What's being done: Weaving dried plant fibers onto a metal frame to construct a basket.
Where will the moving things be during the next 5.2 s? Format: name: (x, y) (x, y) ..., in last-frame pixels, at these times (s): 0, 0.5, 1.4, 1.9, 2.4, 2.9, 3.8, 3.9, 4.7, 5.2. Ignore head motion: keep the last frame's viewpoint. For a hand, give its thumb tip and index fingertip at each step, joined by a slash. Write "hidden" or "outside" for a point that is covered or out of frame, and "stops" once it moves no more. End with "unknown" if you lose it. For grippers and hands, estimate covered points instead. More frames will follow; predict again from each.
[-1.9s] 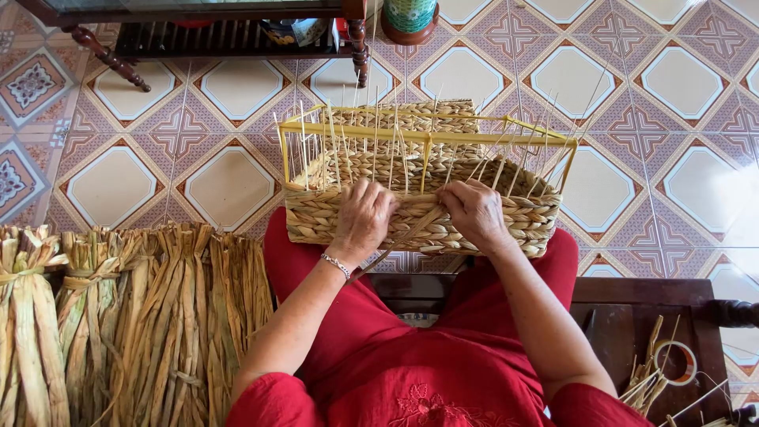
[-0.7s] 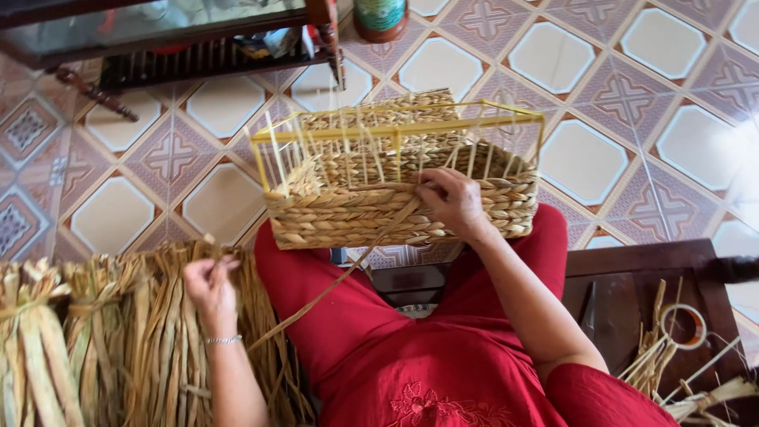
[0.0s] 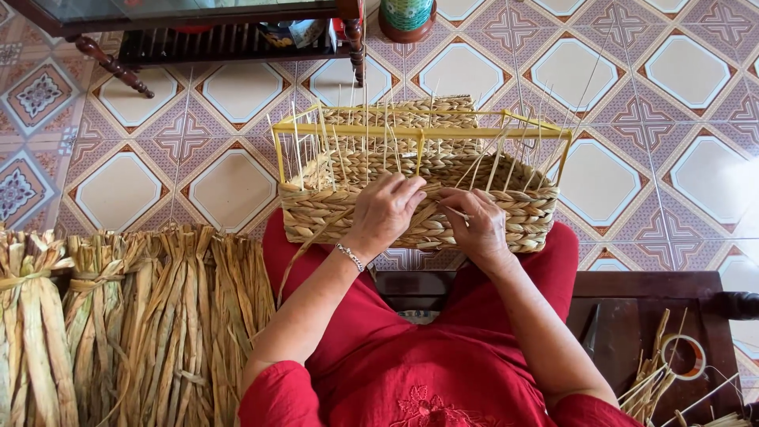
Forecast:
woven basket on yellow metal frame: (419, 187) (421, 188) (420, 186) (422, 190) (423, 192) (418, 193) (419, 185) (417, 183) (441, 188) (440, 189)
dried plant fiber strand: (338, 222) (343, 224) (334, 173) (366, 102) (415, 181) (381, 201) (299, 202) (292, 203) (324, 222) (296, 225)
left hand: (424, 196)/(420, 186) (428, 196)/(427, 192) (425, 186)/(428, 181) (415, 177)/(425, 158) (397, 208)/(402, 203) (353, 190)/(363, 197) (270, 188)/(278, 178) (276, 190)/(272, 178) (369, 263)/(344, 253) (352, 190)/(359, 173)
right hand: (443, 208)/(445, 203) (445, 191)/(450, 185) (436, 181)/(441, 165) (415, 193)/(424, 196) (434, 183)/(437, 173) (420, 190)/(420, 180) (547, 201)/(566, 189) (546, 195)/(553, 185) (466, 209)/(463, 198) (432, 201)/(427, 189)

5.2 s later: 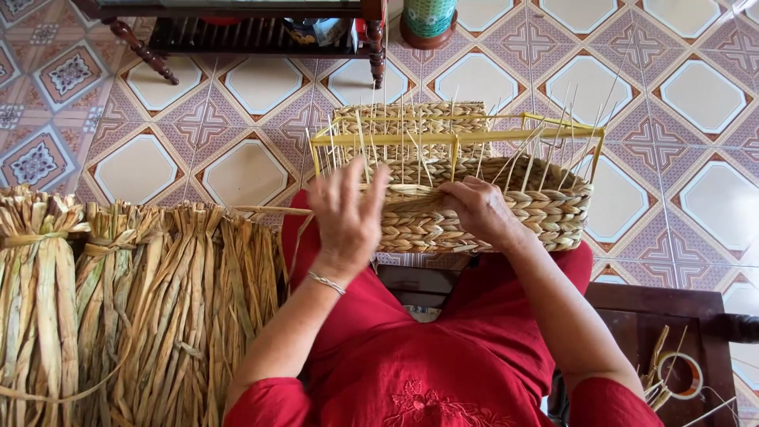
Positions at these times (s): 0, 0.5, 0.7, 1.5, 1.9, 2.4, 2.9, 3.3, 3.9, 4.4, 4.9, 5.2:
dried plant fiber strand: (311, 212) (326, 213) (350, 258) (387, 205) (320, 230) (327, 207) (335, 158) (377, 241) (328, 244) (327, 246) (323, 232) (324, 232)
long dried plant fiber strand: hidden hidden hidden hidden hidden hidden hidden hidden hidden hidden (217, 302) (198, 296)
left hand: (371, 181)/(380, 164) (434, 188)/(428, 189) (423, 199)/(422, 202) (387, 220)/(378, 208) (372, 213)/(375, 210) (409, 217)/(408, 212) (423, 173)/(424, 174) (408, 229)/(410, 203) (363, 231)/(354, 229) (290, 279)/(288, 277) (230, 252)/(228, 259) (200, 258)/(191, 245)
right hand: (445, 200)/(441, 189) (453, 194)/(450, 185) (450, 191)/(447, 185) (439, 184)/(453, 174) (437, 206)/(425, 186) (424, 208)/(422, 197) (436, 201)/(432, 187) (424, 191)/(425, 189) (424, 193)/(426, 188) (425, 188)/(429, 183) (426, 193)/(430, 184) (426, 194)/(430, 186)

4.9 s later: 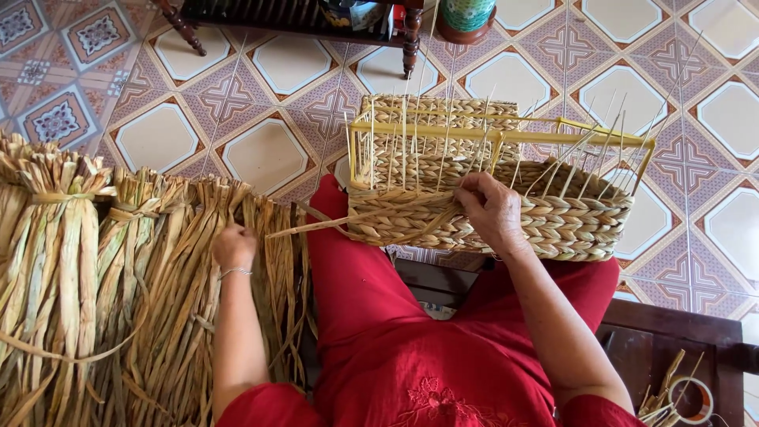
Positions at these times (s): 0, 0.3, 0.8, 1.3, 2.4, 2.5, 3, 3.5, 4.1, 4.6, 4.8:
long dried plant fiber strand: (231, 279) (215, 270) (296, 216) (343, 223) (321, 207) (321, 193) (377, 139) (349, 207) (390, 202) (298, 197) (338, 193)
left hand: (248, 230)/(246, 237) (222, 233)/(213, 219) (395, 197)/(392, 179) (453, 203)/(450, 192) (391, 186)/(393, 183) (397, 169)/(408, 154) (446, 153)/(442, 156) (426, 208)/(418, 178) (412, 250)/(397, 225) (385, 186)/(387, 176) (404, 198)/(410, 192)
right hand: (458, 190)/(463, 181) (458, 192)/(462, 184) (458, 194)/(463, 186) (462, 210)/(469, 204) (446, 199)/(441, 184) (446, 196)/(442, 184) (453, 189)/(452, 183) (444, 190)/(442, 189) (437, 179)/(441, 172) (432, 194)/(430, 186) (440, 192)/(438, 183)

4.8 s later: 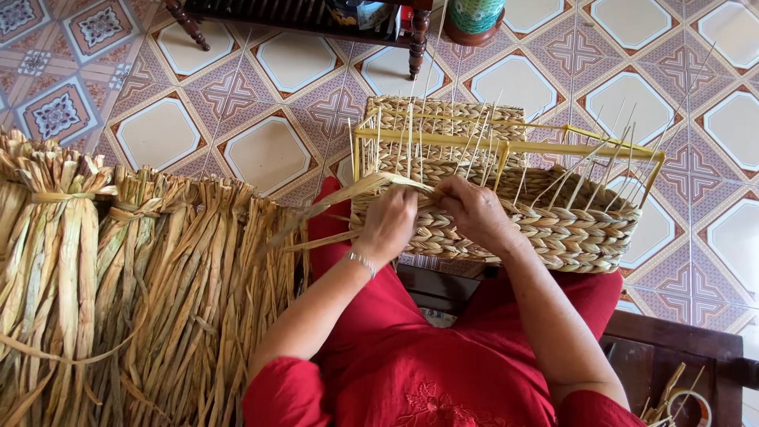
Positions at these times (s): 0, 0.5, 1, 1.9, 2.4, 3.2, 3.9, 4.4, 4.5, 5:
long dried plant fiber strand: (338, 196) (336, 160) (321, 211) (319, 232) (320, 246) (334, 252) (316, 221) (326, 209) (322, 204) (363, 174)
left hand: (405, 202)/(411, 196) (424, 220)/(417, 219) (378, 199)/(381, 194) (389, 186)/(389, 172) (412, 220)/(409, 218) (417, 199)/(418, 198) (379, 203)/(370, 190) (383, 218)/(387, 212) (385, 206)/(391, 194) (383, 177)/(368, 161)
right hand: (442, 198)/(440, 189) (436, 195)/(437, 190) (430, 198)/(431, 195) (427, 203)/(427, 196) (428, 199)/(428, 195) (431, 203)/(428, 195) (432, 185)/(440, 181) (425, 196)/(418, 182) (417, 205)/(410, 185) (421, 197)/(422, 189)

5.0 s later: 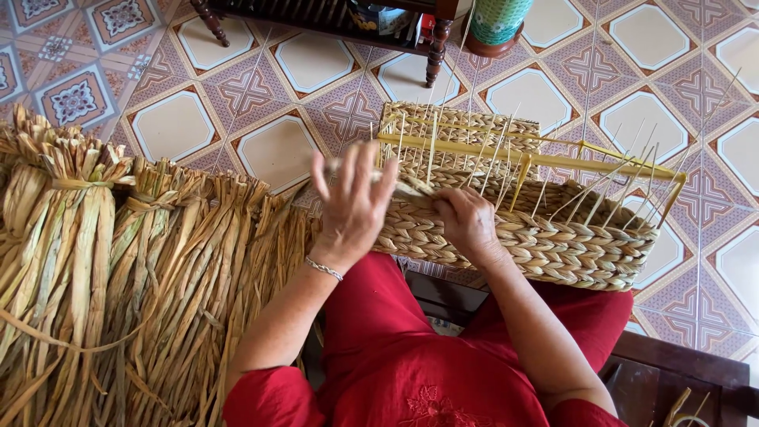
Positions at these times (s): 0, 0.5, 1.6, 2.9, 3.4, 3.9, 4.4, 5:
long dried plant fiber strand: (379, 178) (380, 159) (371, 244) (357, 182) (388, 210) (373, 206) (337, 169) (394, 180)
left hand: (402, 182)/(388, 166) (429, 180)/(430, 173) (378, 214)/(371, 193) (411, 220)/(416, 214) (375, 213)/(370, 208) (370, 217)/(355, 211) (392, 192)/(395, 183) (413, 178)/(418, 166)
right hand: (436, 203)/(438, 196) (443, 199)/(444, 194) (431, 191)/(441, 184) (420, 199)/(419, 195) (422, 194)/(423, 193) (415, 201)/(410, 190) (419, 201)/(417, 192) (422, 200)/(422, 190)

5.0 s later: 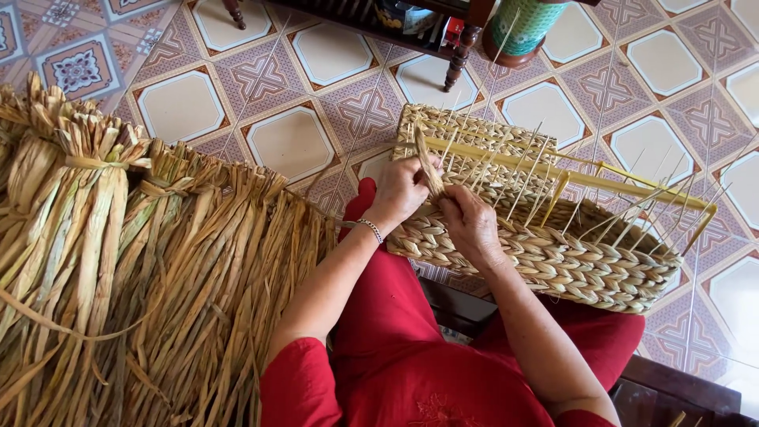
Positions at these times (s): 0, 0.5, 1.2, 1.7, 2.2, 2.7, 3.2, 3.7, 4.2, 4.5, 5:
woven basket on yellow metal frame: (543, 231) (547, 233) (547, 229) (538, 231) (540, 231) (540, 230) (542, 232) (539, 229) (559, 205) (611, 144) (558, 185)
long dried plant fiber strand: (415, 178) (371, 172) (407, 220) (363, 177) (413, 139) (381, 199) (366, 191) (330, 177) (471, 143) (606, 98) (549, 299)
left hand: (434, 177)/(441, 166) (405, 201)/(421, 197) (400, 207)/(387, 200) (347, 172)/(354, 165) (405, 183)/(413, 157) (355, 170)/(362, 174) (385, 226)/(383, 227) (386, 176)/(379, 163) (392, 190)/(384, 179) (436, 132)/(444, 124) (459, 221)/(443, 180)
right hand: (442, 201)/(444, 191) (434, 198)/(434, 193) (431, 187)/(444, 184) (411, 200)/(411, 192) (413, 191)/(415, 178) (421, 191)/(421, 181) (417, 197)/(422, 170) (405, 192)/(412, 188) (532, 154)/(533, 149) outside (666, 236)/(684, 221)

